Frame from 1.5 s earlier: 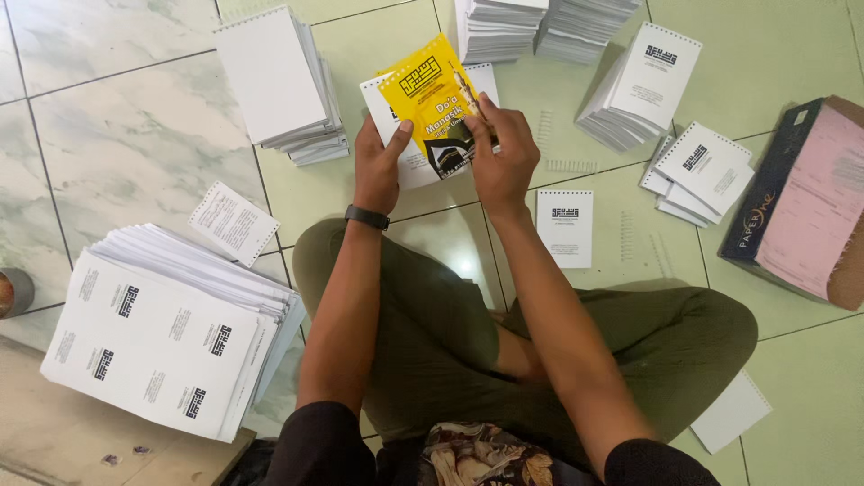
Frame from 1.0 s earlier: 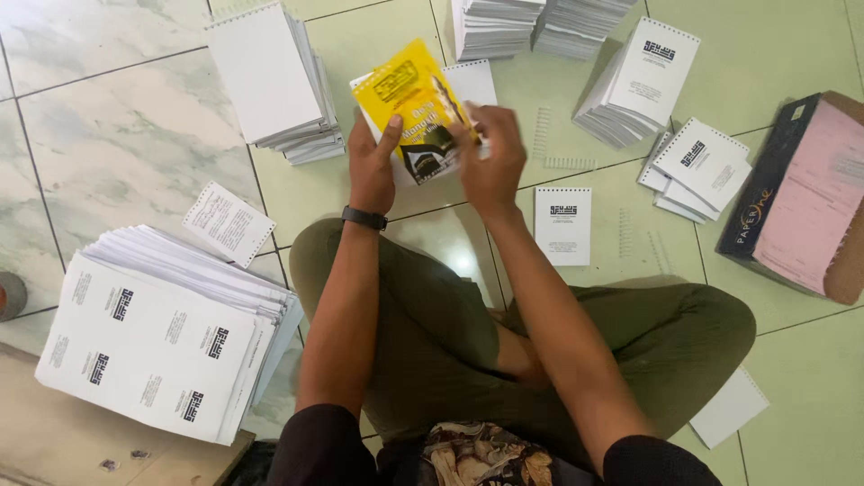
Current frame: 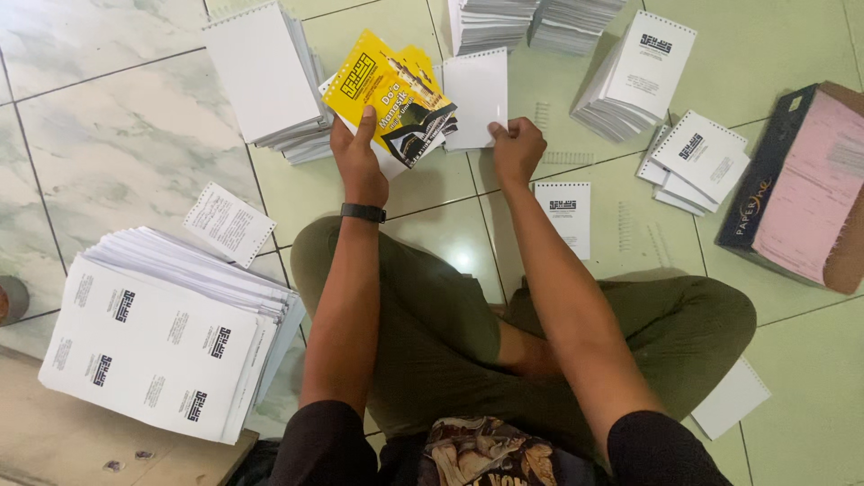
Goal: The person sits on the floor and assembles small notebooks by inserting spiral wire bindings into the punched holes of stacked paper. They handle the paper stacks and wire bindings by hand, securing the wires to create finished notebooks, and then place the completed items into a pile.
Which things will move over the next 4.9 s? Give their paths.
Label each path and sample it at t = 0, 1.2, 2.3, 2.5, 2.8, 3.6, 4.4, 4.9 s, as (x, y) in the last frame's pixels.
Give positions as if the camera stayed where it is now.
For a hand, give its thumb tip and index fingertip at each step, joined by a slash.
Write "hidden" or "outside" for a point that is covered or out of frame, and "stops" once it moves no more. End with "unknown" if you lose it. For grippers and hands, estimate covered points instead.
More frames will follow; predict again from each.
punched paper booklet with yellow cover: (385, 111) (394, 109) (499, 153) (523, 173) (504, 183) (520, 171) (502, 198) (506, 219)
blank white punched cover sheet: (475, 97) (506, 87) hidden hidden hidden hidden hidden hidden
spiral binding wire: (567, 157) (567, 157) (567, 157) (567, 157) (567, 157) (567, 157) (581, 177) (531, 176)
left hand: (371, 99)/(371, 97) (380, 99)/(379, 96) (497, 155)/(477, 130) (507, 181)/(498, 155) (489, 191)/(489, 175) (502, 181)/(494, 160) (494, 197)/(499, 176) (500, 217)/(511, 196)
right hand: (495, 125)/(505, 129) (535, 127)/(540, 131) (501, 181)/(537, 134) (522, 194)/(542, 161) (519, 197)/(534, 169) (519, 192)/(528, 182) (594, 181)/(592, 153) (537, 187)/(542, 171)

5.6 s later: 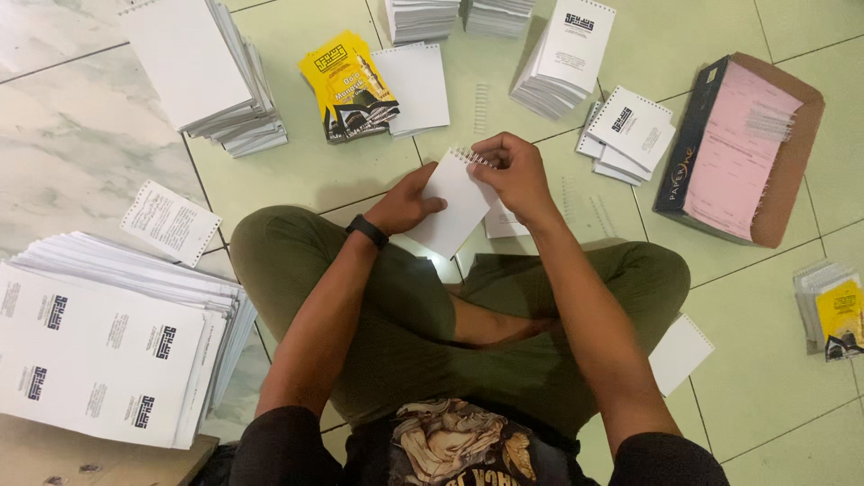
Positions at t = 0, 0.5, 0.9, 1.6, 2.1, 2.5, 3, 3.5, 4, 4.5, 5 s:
spiral binding wire: (471, 158) (474, 159) (475, 159) (477, 161) (484, 159) (486, 166) (485, 168) (487, 170) (484, 168) (475, 162) (477, 163)
left hand: (448, 201)/(455, 179) (457, 204)/(453, 157) (458, 209)/(457, 163) (452, 211)/(465, 183) (456, 215)/(471, 190) (455, 212)/(468, 187) (456, 211)/(468, 181) (458, 210)/(463, 176) (453, 208)/(461, 183) (447, 203)/(455, 177) (449, 202)/(455, 175)
right hand: (472, 171)/(475, 150) (470, 178)/(475, 146) (463, 167)/(466, 158) (463, 168)/(465, 164) (481, 156)/(483, 163) (472, 164)/(479, 166) (478, 174)/(484, 177) (476, 174)/(490, 172) (483, 176)/(494, 180) (492, 172)/(498, 179) (490, 176)/(503, 179)

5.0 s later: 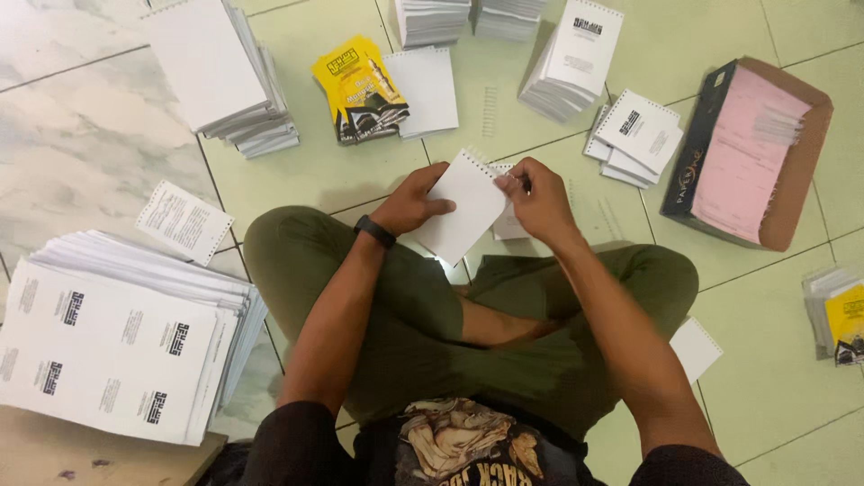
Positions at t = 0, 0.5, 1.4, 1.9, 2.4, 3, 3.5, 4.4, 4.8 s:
left hand: (456, 204)/(463, 178) (452, 199)/(461, 176) (455, 213)/(468, 189) (455, 212)/(468, 187) (454, 205)/(466, 181) (459, 209)/(472, 187) (461, 213)/(476, 191) (459, 211)/(478, 190) (458, 204)/(472, 178)
right hand: (497, 179)/(509, 183) (492, 175)/(506, 177) (486, 183)/(494, 177) (479, 181)/(489, 173) (498, 185)/(510, 177) (499, 183)/(503, 177) (491, 179)/(493, 171) (489, 194)/(500, 185) (495, 195)/(505, 185)

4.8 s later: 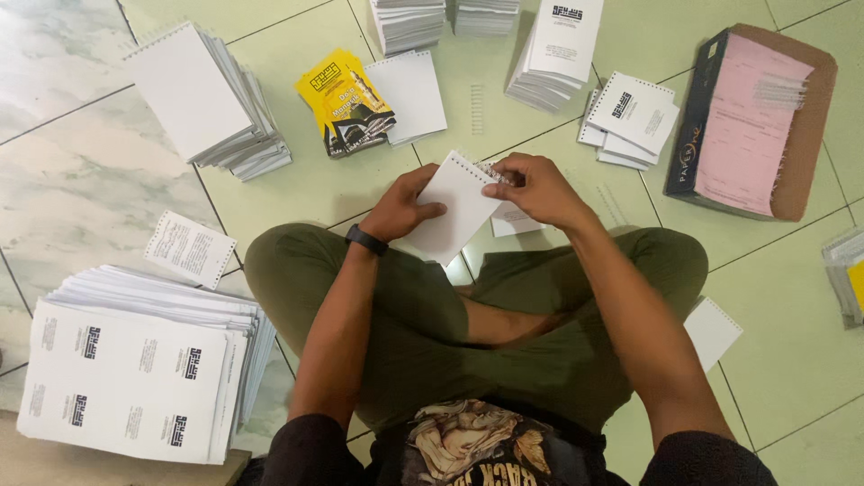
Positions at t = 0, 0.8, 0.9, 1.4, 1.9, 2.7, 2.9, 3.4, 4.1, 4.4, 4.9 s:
punched paper booklet with yellow cover: (452, 208) (430, 170) (426, 170) (190, 73) (170, 85) stops
spiral binding wire: (477, 166) (429, 162) hidden hidden hidden hidden hidden hidden hidden hidden hidden
punched paper booklet with printed title page: (514, 215) (514, 215) (514, 215) (514, 215) (530, 184) (571, 205) (602, 193) (565, 171) (353, 124) (353, 138) (348, 150)
yellow printed cover sheet: (346, 101) (346, 101) (346, 101) (346, 101) (346, 101) (346, 101) (346, 101) (346, 101) (346, 101) (354, 87) (382, 73)
left hand: (447, 207)/(458, 180) (418, 186)/(411, 168) (411, 177)/(407, 167) (189, 101)/(126, 72) (278, 142)/(284, 129) (490, 201)/(459, 181) (485, 181)/(481, 171) (469, 185)/(468, 161) (321, 138)/(277, 114) (318, 147)/(297, 131) (324, 147)/(301, 129)
right hand: (483, 194)/(493, 183) (446, 181)/(444, 179) (443, 184)/(444, 181) (465, 202)/(469, 173) (521, 193)/(540, 186) (519, 197)/(533, 177) (515, 186)/(527, 157) (507, 179)/(507, 162) (401, 114)/(413, 100) (377, 115)/(391, 104) (415, 98)/(419, 91)

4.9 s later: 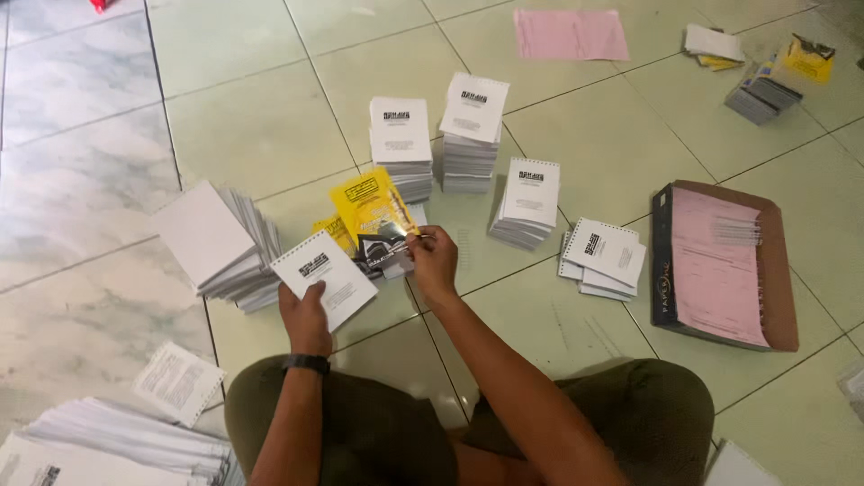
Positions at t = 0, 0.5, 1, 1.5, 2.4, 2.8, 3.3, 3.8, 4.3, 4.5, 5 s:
punched paper booklet with printed title page: (324, 279) (345, 282) (345, 287) (351, 289) (455, 283) (471, 299) (403, 271) (438, 313) (455, 342) (462, 346) (461, 349)
yellow printed cover sheet: (378, 220) (351, 280) (352, 285) (358, 284) hidden hidden hidden hidden hidden hidden hidden
blank white punched cover sheet: (403, 236) (403, 236) (409, 233) (421, 231) hidden hidden hidden hidden hidden hidden hidden
spiral binding wire: (463, 245) (463, 245) (463, 245) (463, 245) (463, 245) (463, 245) (463, 245) (499, 270) (489, 305) (476, 301) (477, 307)
left hand: (322, 281)/(304, 265) (342, 269)/(331, 265) (347, 273)/(336, 267) (354, 276)/(345, 267) (448, 286)/(432, 268) (460, 307)/(456, 295) (401, 274)/(388, 252) (435, 308)/(435, 283) (452, 341)/(460, 320) (456, 345)/(464, 326) (460, 348)/(468, 329)
right hand: (405, 239)/(409, 234) (409, 252)/(438, 240) (412, 255)/(431, 249) (431, 247)/(438, 244) (477, 300)/(475, 279) (490, 314)/(484, 302) (471, 264)/(477, 250) (501, 279)/(497, 262) (501, 308)/(489, 299) (491, 312)/(478, 284) (483, 320)/(480, 280)

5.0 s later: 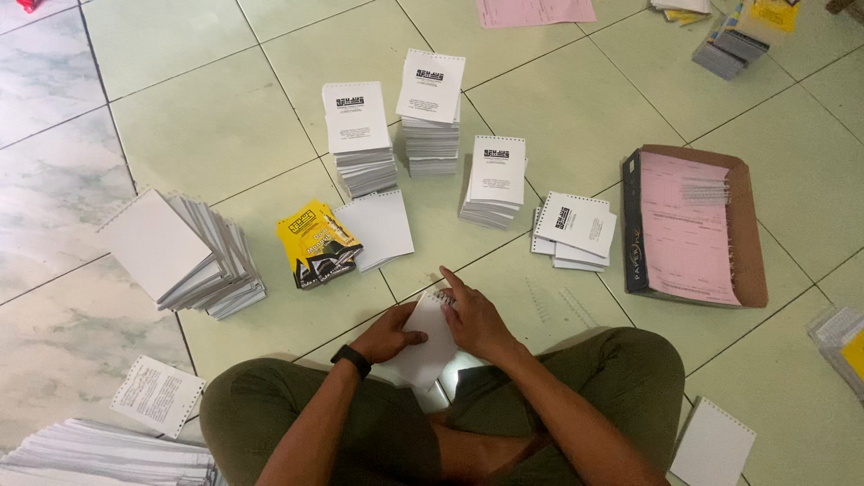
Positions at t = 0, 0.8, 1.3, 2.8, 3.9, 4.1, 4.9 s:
left hand: (429, 338)/(437, 318) (432, 343)/(442, 322) (429, 342)/(440, 319) (433, 343)/(445, 318) (428, 331)/(434, 307) (427, 329)/(431, 307) (426, 324)/(429, 298)
right hand: (448, 309)/(443, 270) (447, 315)/(447, 305) (442, 310)/(444, 307) (444, 303)/(446, 303) (452, 305)/(463, 311) (452, 306)/(463, 310) (457, 303)/(465, 302)

